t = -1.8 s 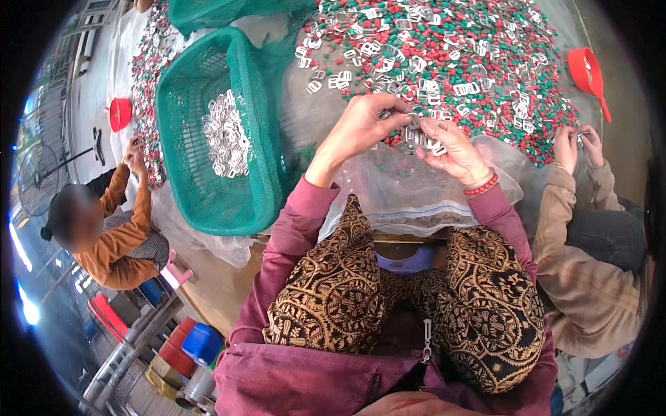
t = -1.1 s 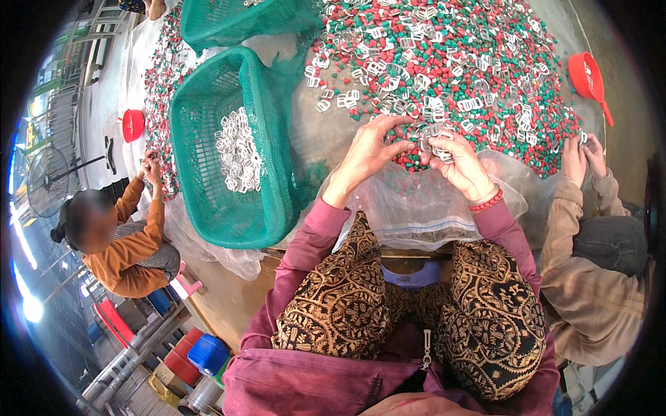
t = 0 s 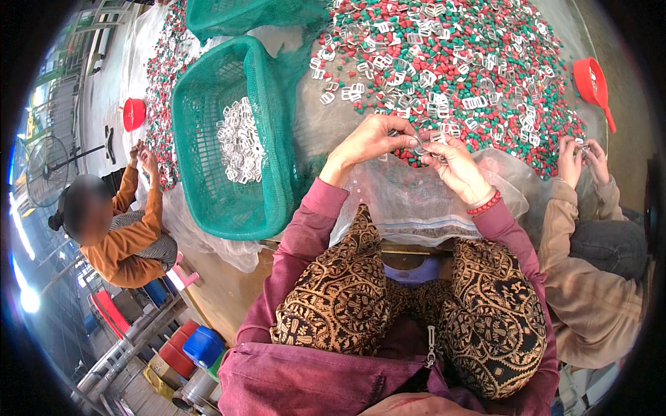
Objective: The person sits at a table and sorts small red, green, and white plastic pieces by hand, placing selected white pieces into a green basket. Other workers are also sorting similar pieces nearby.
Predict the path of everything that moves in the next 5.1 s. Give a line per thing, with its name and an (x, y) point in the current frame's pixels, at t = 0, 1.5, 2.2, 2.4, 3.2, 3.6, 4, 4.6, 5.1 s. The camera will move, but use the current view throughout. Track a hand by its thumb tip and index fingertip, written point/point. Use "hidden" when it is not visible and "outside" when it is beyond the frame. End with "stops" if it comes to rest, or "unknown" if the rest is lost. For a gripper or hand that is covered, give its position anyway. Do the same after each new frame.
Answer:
bunch of silver-white buckles: (429, 146) (433, 148) (482, 138) (485, 141) (497, 152) (460, 127) (489, 147) (470, 140) (453, 135)
bunch of silver-white buckles: hidden hidden hidden hidden (344, 131) (370, 130) (357, 122) (373, 123) (386, 124)
left hand: (416, 148)/(416, 145) (414, 134)/(420, 127) (387, 123)/(381, 131) (391, 157)/(373, 152) (346, 112)/(354, 121) (378, 135)/(369, 129) (350, 103)/(364, 105) (386, 121)/(375, 111) (380, 104)/(398, 112)
right hand: (431, 141)/(425, 134) (434, 143)/(427, 137) (477, 112)/(467, 130) (448, 139)/(447, 129) (507, 128)/(498, 140) (457, 132)/(461, 119) (501, 128)/(492, 138) (444, 135)/(443, 127) (446, 111)/(443, 120)

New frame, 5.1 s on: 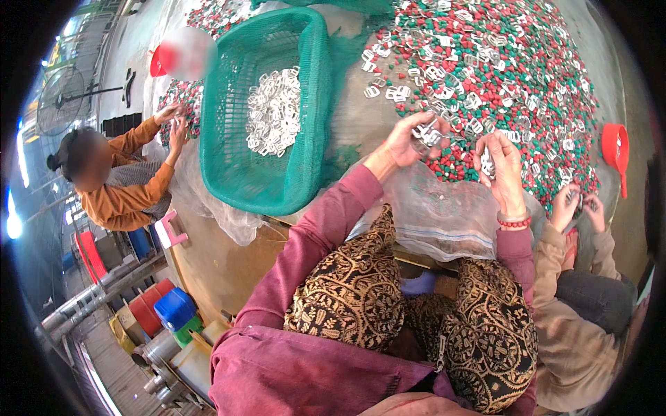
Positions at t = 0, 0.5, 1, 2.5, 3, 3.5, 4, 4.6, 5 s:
bunch of silver-white buckles: (487, 162) (438, 146) hidden hidden hidden hidden hidden hidden hidden
bunch of silver-white buckles: (427, 134) (437, 146) hidden hidden hidden hidden hidden hidden hidden
bunch of silver-white buckles: hidden hidden hidden hidden (475, 158) (500, 158) (483, 162) (459, 168) (465, 171)
left hand: (426, 113)/(441, 126) (425, 121)/(439, 126) (255, 97)/(231, 86) (438, 130)/(440, 121) (426, 130)/(430, 119) (415, 125)/(419, 107) (409, 136)/(406, 126) (455, 162)/(460, 149) (459, 150)/(462, 139)
right hand: (487, 138)/(481, 146) (458, 155)/(458, 126) (467, 141)/(469, 101) (486, 144)/(478, 131) (486, 148)/(479, 139) (506, 163)/(499, 138) (456, 168)/(465, 155) (471, 156)/(461, 156) (468, 156)/(463, 160)

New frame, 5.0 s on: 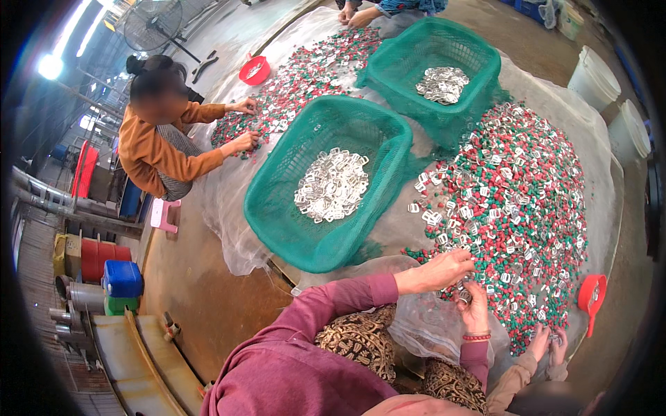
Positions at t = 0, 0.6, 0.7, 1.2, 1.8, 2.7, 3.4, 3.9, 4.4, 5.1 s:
bunch of silver-white buckles: (462, 293) (464, 287) (464, 288) (466, 286) (468, 284) (456, 290) (476, 295) (493, 297) hidden hidden
bunch of silver-white buckles: hidden hidden hidden hidden hidden hidden hidden (444, 244) (441, 248) (422, 211)
left hand: (466, 275)/(472, 268) (465, 269)/(470, 263) (469, 267)/(472, 262) (466, 274)/(463, 275) (465, 271)/(469, 267) (451, 265)/(443, 255) (454, 261)/(453, 252) (459, 234)/(460, 238) (444, 259)/(442, 253) (422, 190)/(429, 196)
right hand: (469, 282)/(464, 284) (468, 281)/(464, 280) (470, 281)/(465, 279) (482, 281)/(478, 281) (468, 282)/(464, 282) (448, 287)/(451, 283) (481, 282)/(476, 279) (500, 282)/(495, 282) (482, 275)/(483, 271) (478, 267)/(483, 253)

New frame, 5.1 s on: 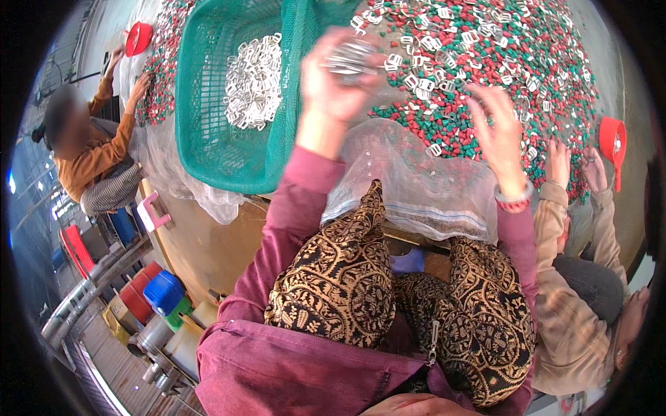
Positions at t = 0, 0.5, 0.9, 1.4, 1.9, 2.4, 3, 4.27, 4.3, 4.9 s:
bunch of silver-white buckles: hidden hidden hidden hidden hidden (482, 125) hidden (459, 105) (460, 108) (470, 113)
left hand: (335, 35)/(350, 37) (374, 59)/(372, 40) (407, 92)/(411, 82) (404, 52)/(412, 66) (423, 73)/(417, 77) (420, 105)/(408, 97) (410, 54)/(414, 71) (439, 82)/(432, 79) (444, 89)/(433, 83) (422, 55)/(425, 63)
right hand: (467, 109)/(467, 88) (456, 127)/(456, 116) (445, 92)/(436, 74) (477, 103)/(472, 98) (460, 100)/(469, 94) (488, 110)/(480, 112) (445, 118)/(450, 121) (456, 109)/(462, 97) (457, 110)/(463, 99) (447, 115)/(451, 108)

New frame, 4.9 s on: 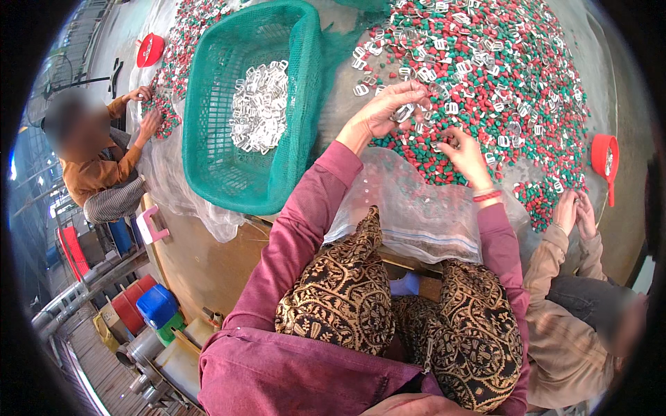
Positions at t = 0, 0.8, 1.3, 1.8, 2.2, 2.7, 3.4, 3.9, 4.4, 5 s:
bunch of silver-white buckles: (404, 112) (393, 125) (398, 117) (404, 109) (409, 103) (404, 107) (395, 113) hidden hidden hidden
bunch of silver-white buckles: (465, 143) (480, 152) (480, 156) (480, 160) (481, 165) (470, 168) hidden hidden hidden hidden
left hand: (420, 88)/(423, 96) (412, 111)/(410, 117) (423, 112)/(425, 112) (416, 126)/(408, 118) (410, 90)/(427, 84) (429, 116)/(427, 108) (380, 87)/(403, 85) (219, 96)/(200, 89) (457, 135)/(475, 134) (441, 144)/(439, 138)
right hand: (443, 145)/(447, 139) (478, 132)/(479, 138) (451, 131)/(452, 128) (490, 141)/(475, 147) (491, 153)/(477, 138) (475, 152)/(461, 136) (503, 128)/(504, 108) (467, 158)/(466, 143) (500, 150)/(489, 141) (457, 144)/(448, 141)

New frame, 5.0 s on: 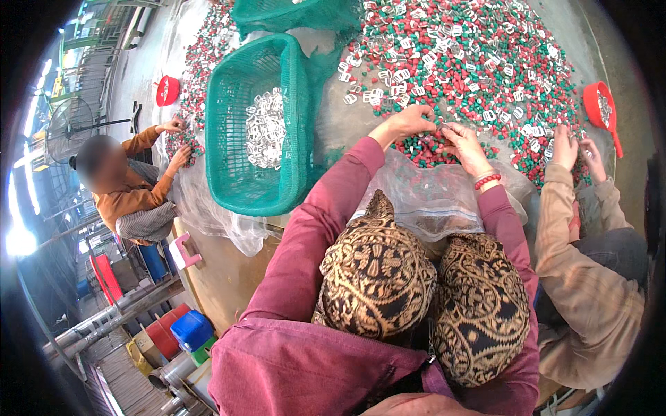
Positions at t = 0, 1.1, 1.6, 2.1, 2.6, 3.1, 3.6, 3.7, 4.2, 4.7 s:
bunch of silver-white buckles: hidden (454, 156) (480, 167) (487, 162) (495, 156) (457, 154) (450, 135) (442, 136) hidden hidden
left hand: (432, 131)/(430, 125) (423, 117)/(425, 104) (432, 132)/(428, 123) (424, 129)/(407, 127) (424, 94)/(421, 93) (406, 99)/(415, 83) (444, 137)/(453, 121) (440, 138)/(449, 122) (448, 125)/(452, 118) (443, 131)/(443, 117)
right hand: (446, 128)/(438, 127) (458, 150)/(456, 141) (487, 156)/(486, 154) (443, 142)/(451, 135) (507, 144)/(500, 142) (465, 137)/(458, 127) (459, 137)/(452, 126) (455, 136)/(449, 123) (462, 123)/(458, 106) (452, 143)/(456, 125)

